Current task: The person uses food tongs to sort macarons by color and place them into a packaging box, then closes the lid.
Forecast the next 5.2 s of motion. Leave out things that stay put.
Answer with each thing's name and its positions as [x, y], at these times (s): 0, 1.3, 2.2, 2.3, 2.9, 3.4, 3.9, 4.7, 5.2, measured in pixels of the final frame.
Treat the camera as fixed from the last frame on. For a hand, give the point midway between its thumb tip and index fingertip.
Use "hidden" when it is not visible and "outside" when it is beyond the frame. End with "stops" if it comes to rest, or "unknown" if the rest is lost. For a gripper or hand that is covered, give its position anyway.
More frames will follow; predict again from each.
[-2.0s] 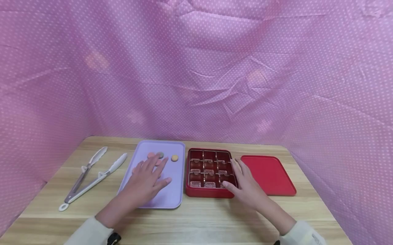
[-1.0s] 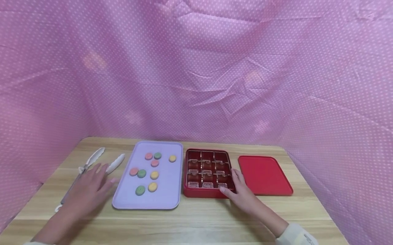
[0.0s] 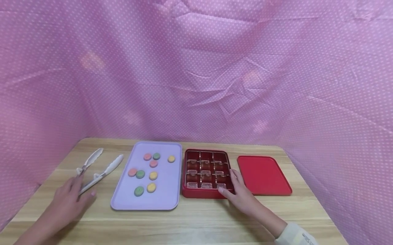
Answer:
white and steel food tongs: [85, 178] [83, 179] [83, 180] [83, 180] [90, 181] [106, 186] [108, 188] stops
left hand: [87, 180] [80, 176] [82, 183] [82, 184] [86, 181] [104, 186] [106, 189] [106, 190] [109, 190]

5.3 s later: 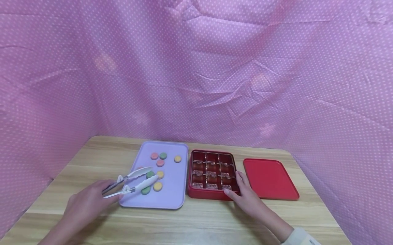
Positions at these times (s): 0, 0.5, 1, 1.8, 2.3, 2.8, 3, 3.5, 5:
white and steel food tongs: [120, 186] [117, 186] [117, 187] [116, 187] [126, 184] [143, 185] [151, 186] [162, 184] [155, 183]
green macaron: [150, 175] [150, 174] [150, 175] [150, 174] [161, 172] [179, 174] [186, 175] [195, 175] [200, 187]
left hand: [118, 187] [116, 187] [114, 189] [115, 187] [123, 186] [139, 187] [147, 187] [157, 185] [151, 183]

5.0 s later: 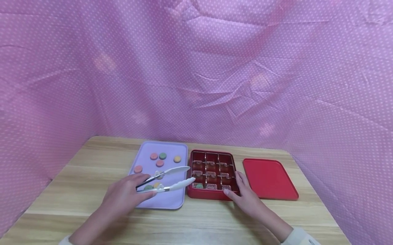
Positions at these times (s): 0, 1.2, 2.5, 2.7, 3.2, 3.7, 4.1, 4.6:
white and steel food tongs: [155, 183] [121, 195] [108, 203] [108, 203] [110, 203] [110, 202] [113, 197] [123, 188]
green macaron: [148, 188] [148, 188] [148, 188] [148, 188] [148, 188] [147, 186] [150, 182] [160, 176]
left hand: [151, 182] [119, 195] [103, 205] [104, 204] [105, 204] [105, 202] [107, 198] [120, 190]

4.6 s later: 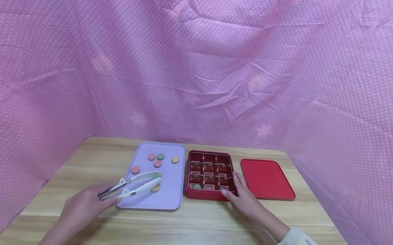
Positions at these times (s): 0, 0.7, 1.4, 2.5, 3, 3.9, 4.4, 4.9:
white and steel food tongs: [120, 189] [140, 180] [156, 171] [167, 170] [164, 169] [149, 163] [146, 160] [142, 160]
green macaron: [157, 176] [174, 171] [188, 165] [197, 166] [196, 175] stops
left hand: [117, 190] [137, 180] [153, 172] [162, 171] [161, 169] [144, 164] [141, 160] [137, 160]

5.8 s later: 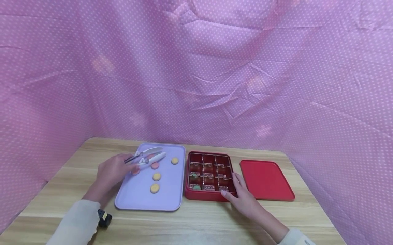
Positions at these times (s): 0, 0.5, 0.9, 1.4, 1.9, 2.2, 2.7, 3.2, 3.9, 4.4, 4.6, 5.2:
white and steel food tongs: [137, 160] [137, 160] [136, 160] [138, 159] [139, 159] [140, 160] [142, 161] [150, 158] [167, 157] [175, 160] stops
green macaron: hidden hidden hidden [160, 153] [161, 152] [164, 152] [166, 152] [174, 150] [190, 151] [196, 155] [195, 164] [195, 164]
left hand: [133, 161] [133, 161] [132, 161] [133, 160] [135, 160] [136, 160] [137, 161] [145, 159] [161, 158] [169, 160] stops

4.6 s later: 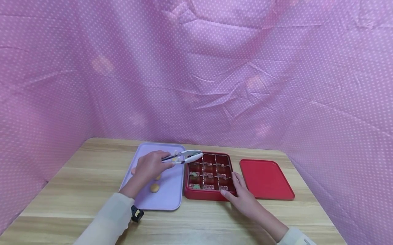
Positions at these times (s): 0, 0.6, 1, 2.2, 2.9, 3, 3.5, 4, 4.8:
white and steel food tongs: [175, 159] [175, 157] [172, 157] [150, 163] [149, 166] stops
left hand: [170, 159] [170, 158] [167, 158] [148, 163] [145, 167] stops

